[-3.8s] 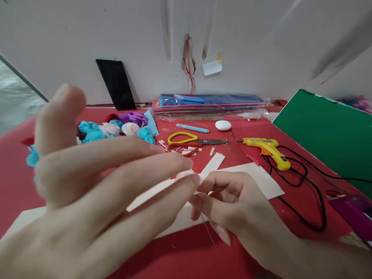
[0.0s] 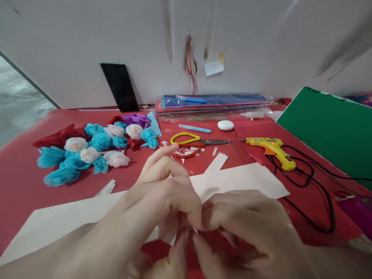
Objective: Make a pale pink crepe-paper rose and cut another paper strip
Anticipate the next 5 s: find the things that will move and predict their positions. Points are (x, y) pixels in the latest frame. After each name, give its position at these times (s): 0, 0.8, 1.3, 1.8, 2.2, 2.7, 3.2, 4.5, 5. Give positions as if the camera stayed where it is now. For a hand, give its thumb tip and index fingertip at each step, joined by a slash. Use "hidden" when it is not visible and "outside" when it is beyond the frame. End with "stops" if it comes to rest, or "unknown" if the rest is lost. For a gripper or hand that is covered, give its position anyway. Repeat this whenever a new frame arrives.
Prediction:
pale pink crepe-paper rose on wire stem: (169, 229) (172, 214) (173, 214) (176, 222) (191, 224) (202, 240) (204, 231) (218, 205) (226, 220)
right hand: (200, 226)/(204, 241) (204, 209)/(195, 217) (189, 222)/(208, 238) (184, 230)/(200, 258) (195, 220)/(193, 228) (205, 227)/(195, 229) (206, 218)/(198, 228) unknown

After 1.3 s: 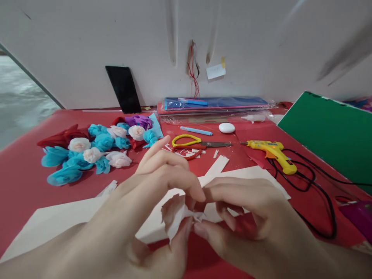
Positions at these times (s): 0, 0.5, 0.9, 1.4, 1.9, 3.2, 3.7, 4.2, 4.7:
pale pink crepe-paper rose on wire stem: (176, 215) (178, 223) (193, 225) (204, 241) (206, 232) (220, 207) (227, 222) (215, 245) (211, 238)
right hand: (191, 224)/(209, 239) (186, 231)/(202, 259) (196, 222)/(195, 229) (207, 229)/(196, 231) (207, 220)/(200, 229) unknown

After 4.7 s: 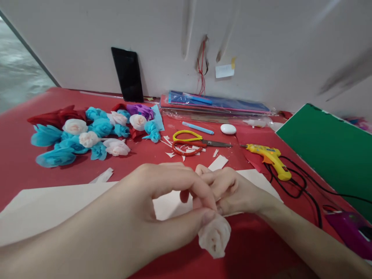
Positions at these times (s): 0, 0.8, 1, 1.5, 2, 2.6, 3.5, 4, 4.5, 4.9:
pale pink crepe-paper rose on wire stem: (214, 235) (220, 220) (216, 214) (211, 212) (208, 216) (222, 187) (223, 185) (233, 203) (214, 157) (204, 167)
left hand: (216, 215)/(214, 227) (210, 198)/(214, 211) (204, 194)/(213, 204) (203, 191)/(209, 199) (199, 189)/(199, 205) (195, 173)/(206, 179) (171, 171)/(161, 173) (166, 166)/(166, 171) (199, 165)/(199, 164) (204, 176)/(207, 177)
right hand: (217, 223)/(206, 228) (217, 210)/(208, 209) (211, 207)/(205, 207) (211, 208)/(202, 209) (213, 213)/(202, 214) (206, 186)/(214, 194) (211, 183)/(218, 194) (219, 191)/(225, 199) (211, 163)/(211, 168) (203, 173)/(199, 182)

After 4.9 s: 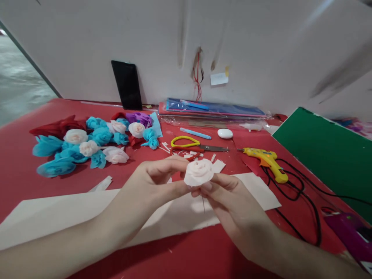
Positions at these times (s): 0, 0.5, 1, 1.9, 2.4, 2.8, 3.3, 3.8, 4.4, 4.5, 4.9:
pale pink crepe-paper rose on wire stem: (199, 173) (200, 182) (206, 201) (192, 242) (180, 233) (180, 232) (181, 230) (215, 180) (220, 211) (220, 214) (237, 168)
pale pink crepe-paper petal piece: (169, 181) (169, 181) (169, 181) (169, 181) (169, 181) (169, 181) (169, 181) (169, 181) (170, 171) (174, 170) hidden
left hand: (200, 182)/(202, 182) (200, 187)/(205, 202) (199, 207)/(210, 202) (184, 228)/(208, 231) (184, 214)/(193, 253) (181, 204)/(191, 234) (184, 195)/(191, 228) (166, 172)/(165, 167) (172, 163)/(169, 168) (179, 159)/(175, 162) (192, 170)/(190, 173)
right hand: (198, 179)/(194, 187) (200, 191)/(202, 207) (206, 211)/(202, 227) (194, 230)/(193, 234) (196, 216)/(191, 232) (194, 214)/(189, 232) (194, 212)/(190, 231) (214, 175)/(208, 180) (219, 199)/(213, 201) (217, 200)/(215, 202) (227, 166)/(222, 175)

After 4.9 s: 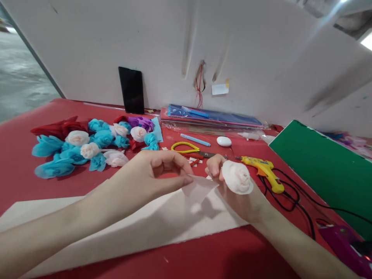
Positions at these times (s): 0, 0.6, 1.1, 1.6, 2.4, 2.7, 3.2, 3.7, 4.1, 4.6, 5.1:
pale pink crepe-paper rose on wire stem: (237, 177) (190, 207) (189, 204) (187, 196) (182, 192) (180, 180) (183, 185) (183, 188) (180, 194) (176, 204) (175, 207)
pale pink crepe-paper petal piece: (199, 188) (203, 173) (204, 185) (199, 185) (198, 190) (197, 180) (199, 186) (200, 188) (197, 194) (192, 228) (194, 232)
left hand: (192, 177)/(191, 180) (184, 164)/(183, 167) (195, 179)/(189, 182) (176, 194)/(198, 176) (188, 183)/(195, 164) (190, 187)/(199, 172) (192, 195)/(203, 176) (193, 195)/(203, 177) (188, 204)/(204, 180) (189, 216)/(212, 203) (189, 213)/(209, 205)
right hand: (228, 175)/(222, 183) (195, 203)/(193, 207) (197, 213)/(198, 218) (196, 207)/(205, 218) (192, 207)/(201, 223) (187, 207)/(195, 182) (186, 204)/(194, 201) (194, 201)/(196, 214) (189, 205)/(190, 219) (185, 220)/(192, 230) (187, 210)/(192, 235)

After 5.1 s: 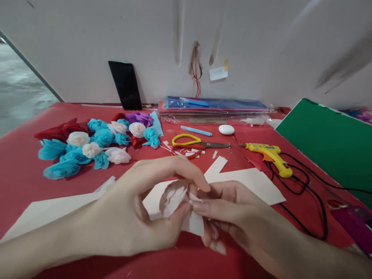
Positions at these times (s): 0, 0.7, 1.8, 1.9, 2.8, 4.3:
pale pink crepe-paper rose on wire stem: (174, 198) (171, 197) (174, 213) (174, 214) (164, 229) (173, 211)
pale pink crepe-paper petal piece: (194, 221) (190, 220) (189, 229) (188, 231) (190, 238) (187, 221)
left hand: (189, 203)/(208, 194) (184, 192)/(207, 186) (171, 228)/(200, 223) (165, 219)/(200, 220) (165, 209)/(206, 226) (184, 206)/(188, 221)
right hand: (186, 201)/(193, 225) (187, 195)/(188, 215) (196, 210)/(191, 237) (197, 212)/(190, 232) (192, 217)/(196, 238) (190, 217)/(197, 229)

